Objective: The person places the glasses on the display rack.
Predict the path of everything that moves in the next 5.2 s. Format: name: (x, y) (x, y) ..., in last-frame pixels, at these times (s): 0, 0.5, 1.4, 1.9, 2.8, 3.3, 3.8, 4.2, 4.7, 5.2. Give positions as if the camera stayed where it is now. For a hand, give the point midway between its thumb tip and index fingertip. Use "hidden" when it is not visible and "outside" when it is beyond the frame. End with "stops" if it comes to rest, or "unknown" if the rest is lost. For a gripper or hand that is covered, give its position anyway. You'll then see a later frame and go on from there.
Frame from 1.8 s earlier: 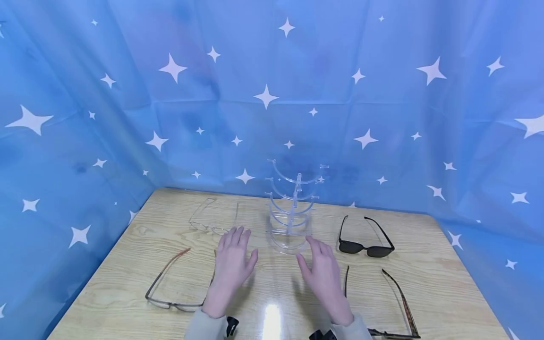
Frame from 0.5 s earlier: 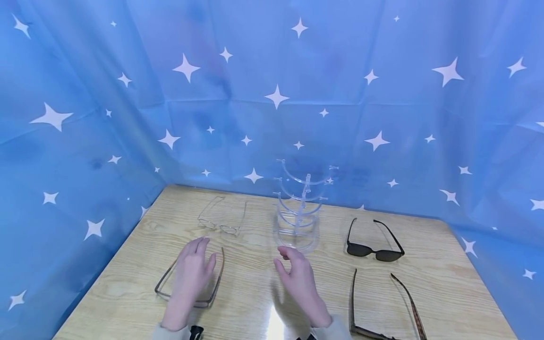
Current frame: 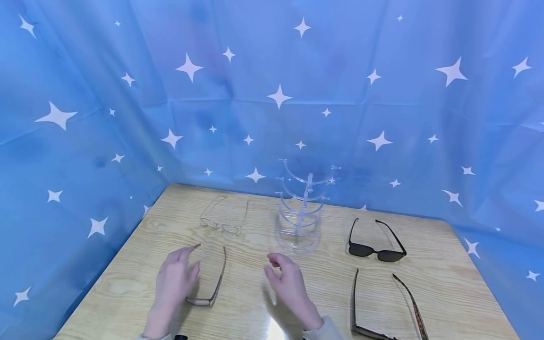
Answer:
thin gray-framed eyeglasses with brown tips: (188, 299) (188, 299) (188, 299) (184, 297) (199, 293) (211, 291) (228, 287) (241, 287) (256, 286) (271, 283)
left hand: (202, 255) (179, 263) (172, 273) (170, 276) (181, 272) (193, 271) (208, 271) (220, 270) (234, 269) (248, 263)
right hand: (273, 263) (247, 282) (222, 294) (220, 294) (233, 287) (246, 281) (262, 278) (275, 276) (289, 277) (303, 277)

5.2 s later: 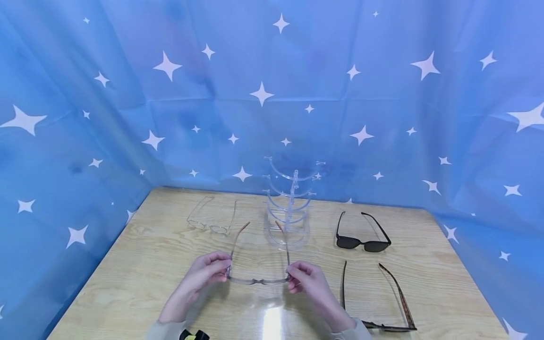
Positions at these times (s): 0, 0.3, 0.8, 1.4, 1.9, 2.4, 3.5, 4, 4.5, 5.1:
thin gray-framed eyeglasses with brown tips: (258, 280) (266, 278) (277, 270) (283, 258) (286, 243) (287, 231) (287, 223) stops
left hand: (238, 263) (246, 260) (258, 252) (265, 242) (268, 228) (270, 219) (272, 212) stops
right hand: (293, 273) (301, 272) (311, 264) (317, 251) (318, 236) (318, 227) (316, 218) stops

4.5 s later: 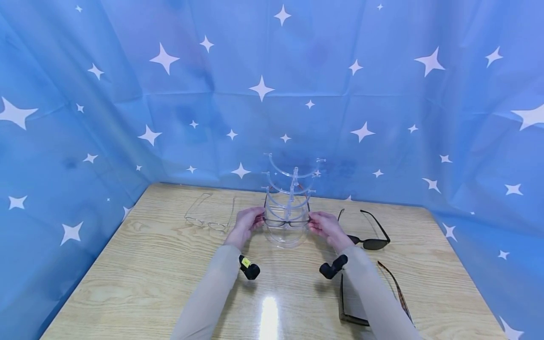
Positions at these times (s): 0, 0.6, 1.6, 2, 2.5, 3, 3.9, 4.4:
left hand: (271, 209) (271, 210) (265, 214) (263, 216) (258, 221) (251, 225) (228, 231) (208, 230)
right hand: (316, 215) (316, 215) (319, 216) (314, 219) (303, 226) (293, 229) (271, 231) (258, 232)

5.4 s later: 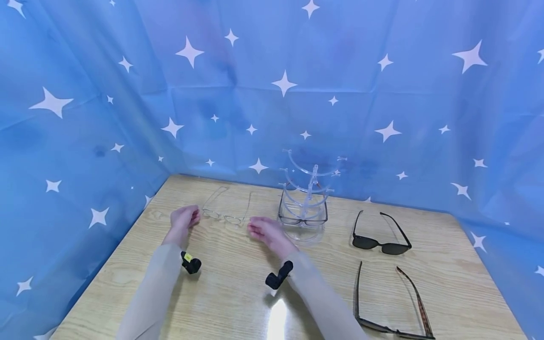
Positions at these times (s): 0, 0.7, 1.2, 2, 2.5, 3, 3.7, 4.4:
clear-framed eyeglasses: (223, 216) (223, 216) (220, 216) (219, 216) (220, 217) (223, 221) (237, 233) (253, 240)
left hand: (203, 208) (209, 206) (209, 206) (206, 204) (207, 205) (207, 211) (219, 221) (235, 227)
right hand: (257, 222) (250, 219) (246, 220) (246, 218) (249, 218) (254, 222) (268, 234) (288, 245)

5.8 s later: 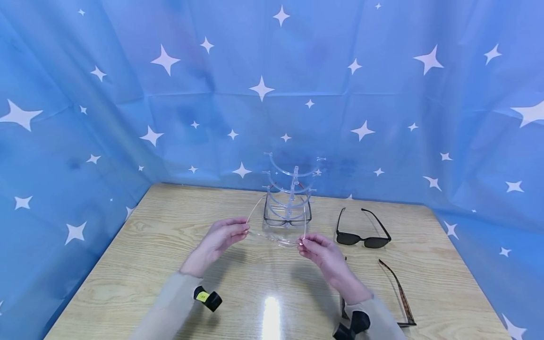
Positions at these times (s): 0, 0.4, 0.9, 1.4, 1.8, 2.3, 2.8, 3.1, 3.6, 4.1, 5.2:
clear-framed eyeglasses: (273, 239) (279, 232) (283, 223) (286, 214) (288, 208) (289, 205) (289, 205) (289, 206) stops
left hand: (254, 225) (260, 220) (263, 213) (267, 206) (270, 202) (272, 198) (273, 198) (273, 200) (273, 202) (274, 203) (265, 211)
right hand: (308, 242) (313, 233) (316, 223) (318, 213) (320, 206) (320, 203) (321, 203) (320, 205) (319, 207) (319, 208) (325, 219)

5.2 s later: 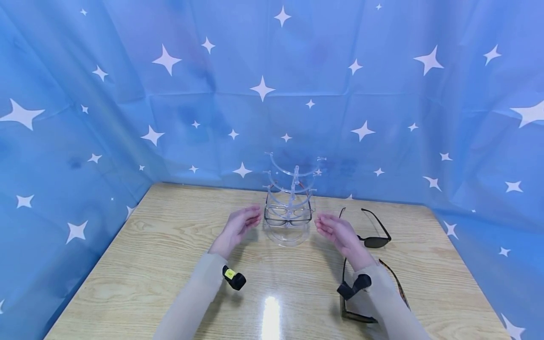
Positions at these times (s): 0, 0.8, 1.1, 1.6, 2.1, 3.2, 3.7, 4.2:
left hand: (266, 211) (277, 227) (285, 232) (297, 239) (310, 247) (342, 278) (349, 289) (350, 292)
right hand: (326, 218) (331, 236) (339, 242) (352, 252) (369, 261) (412, 282) (420, 294) (414, 301)

